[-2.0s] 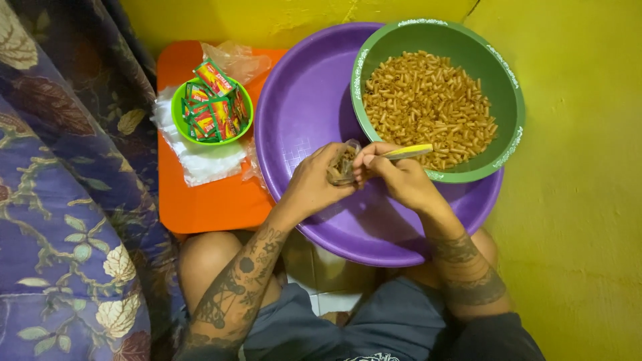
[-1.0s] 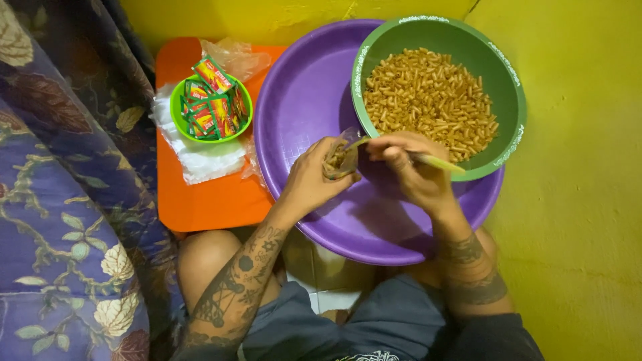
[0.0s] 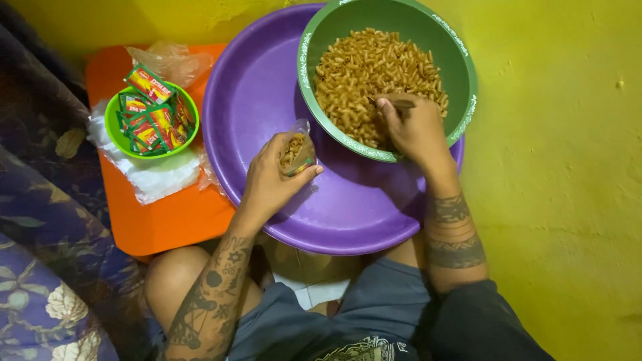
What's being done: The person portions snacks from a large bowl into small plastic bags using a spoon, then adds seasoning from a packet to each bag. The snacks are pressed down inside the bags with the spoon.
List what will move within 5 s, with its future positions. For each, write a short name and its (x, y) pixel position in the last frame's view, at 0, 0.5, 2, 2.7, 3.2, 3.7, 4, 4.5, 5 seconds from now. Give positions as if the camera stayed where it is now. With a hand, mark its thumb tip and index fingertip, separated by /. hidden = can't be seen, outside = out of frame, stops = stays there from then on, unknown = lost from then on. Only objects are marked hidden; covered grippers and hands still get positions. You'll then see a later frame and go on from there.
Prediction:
metal spoon: (383, 102) (416, 92) (337, 149) (328, 153) (332, 151) (340, 148) (328, 155) (340, 147) (340, 149)
left hand: (322, 172)/(301, 139) (327, 175)/(295, 130) (319, 178)/(298, 138) stops
right hand: (383, 106)/(378, 105) (420, 80)/(406, 92) (324, 152)/(314, 151) (308, 157)/(303, 159) (314, 153)/(310, 157) (321, 152)/(313, 155) (308, 162)/(302, 161) (319, 150)/(314, 154) (319, 148)/(313, 150)

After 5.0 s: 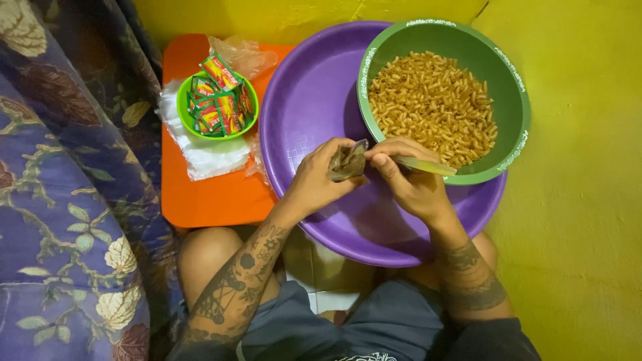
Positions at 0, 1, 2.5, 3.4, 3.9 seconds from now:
metal spoon: (394, 158) (374, 171) (381, 170) stops
right hand: (373, 155)/(366, 155) (353, 171)/(344, 168) (360, 165)/(346, 162) stops

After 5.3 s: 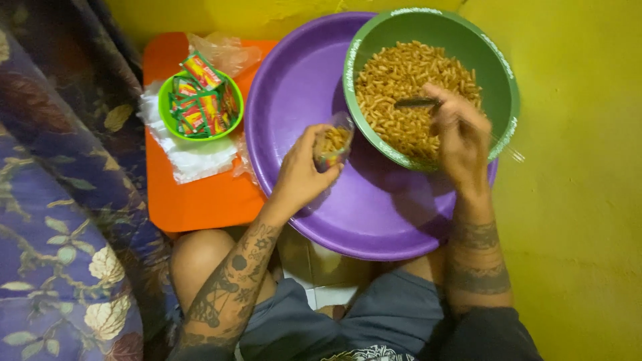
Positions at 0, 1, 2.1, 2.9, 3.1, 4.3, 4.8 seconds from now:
small clear plastic snack bag: (333, 144) (333, 142) (344, 156) stops
metal spoon: (413, 103) (475, 105) (413, 124) (385, 153) (378, 155) (387, 155) (464, 90)
left hand: (341, 169)/(331, 128) (343, 167)/(325, 124) (350, 184)/(341, 136) (347, 183)/(343, 139) (348, 183)/(344, 140) (350, 182)/(345, 140) (354, 183)/(344, 137)
right hand: (447, 103)/(428, 88) (489, 99)/(479, 118) (426, 122)/(411, 120) (381, 160)/(373, 156) (377, 159)/(369, 159) (379, 159)/(372, 159) (481, 89)/(462, 89)

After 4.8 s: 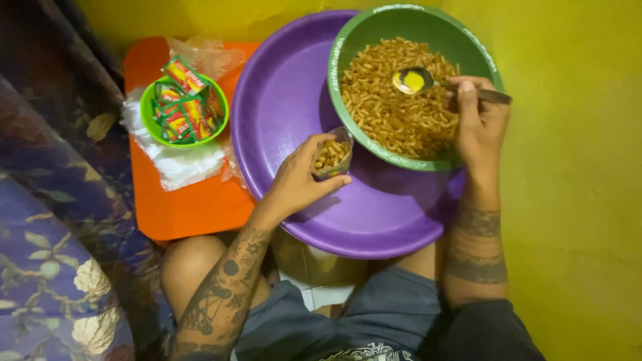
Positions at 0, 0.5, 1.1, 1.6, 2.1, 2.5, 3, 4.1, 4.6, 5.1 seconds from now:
metal spoon: (449, 87) (439, 106) (404, 118) (371, 154) (410, 109) (426, 106) (432, 108) (397, 123) (386, 134) (379, 139)
right hand: (466, 85)/(447, 86) (450, 96)/(438, 100) (416, 109)/(400, 112) (365, 158)/(356, 157) (412, 108)/(406, 107) (432, 98)/(419, 104) (447, 95)/(431, 103) (407, 115)/(391, 119) (391, 133)/(381, 130) (383, 130)/(373, 126)

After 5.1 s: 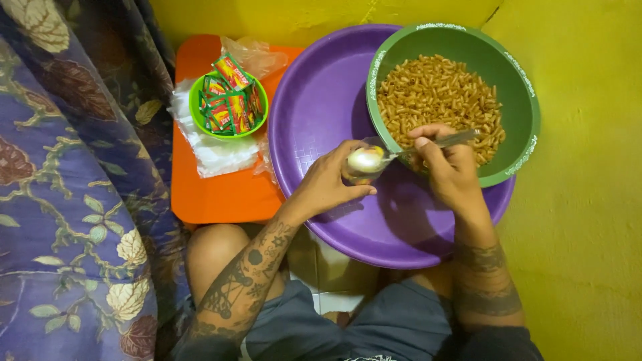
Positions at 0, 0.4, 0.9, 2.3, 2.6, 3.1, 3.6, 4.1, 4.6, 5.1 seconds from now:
metal spoon: (412, 149) (405, 155) (403, 155) (451, 123) (451, 128) (459, 127) (427, 140) (403, 157) (405, 158) (401, 162)
left hand: (371, 195)/(367, 147) (370, 194)/(367, 147) (374, 192)/(369, 148) (373, 190)/(364, 134) (373, 187)/(363, 132) (373, 190)/(360, 134) (371, 189)/(360, 135) (372, 187)/(362, 136) (371, 189)/(364, 140) (370, 189)/(367, 143)
right hand: (418, 140)/(408, 135) (411, 147)/(400, 142) (409, 149)/(401, 146) (461, 117)/(446, 139) (462, 115)/(444, 125) (476, 113)/(452, 121) (430, 136)/(414, 134) (406, 158)/(398, 154) (409, 161)/(403, 156) (400, 164)/(395, 162)

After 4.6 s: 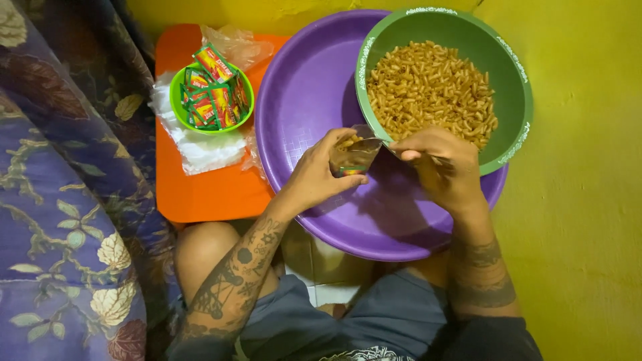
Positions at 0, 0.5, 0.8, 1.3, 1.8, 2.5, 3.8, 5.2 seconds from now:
small clear plastic snack bag: (354, 152) (352, 156) (352, 155) (351, 156) (351, 156) (350, 153) (356, 170) (354, 166)
metal spoon: (396, 149) (392, 154) (396, 154) (406, 154) (401, 152) (428, 130) hidden hidden
left hand: (363, 182)/(355, 133) (362, 182)/(358, 136) (363, 184)/(357, 136) (363, 183)/(357, 135) (361, 181)/(357, 135) (362, 180)/(357, 135) (352, 154)/(366, 152) (350, 164)/(350, 161)
right hand: (400, 152)/(394, 148) (392, 156)/(386, 154) (392, 158)/(387, 155) (396, 157)/(390, 156) (392, 154)/(384, 154) (418, 130)/(411, 130) (377, 154)/(379, 151) (367, 157)/(370, 153)

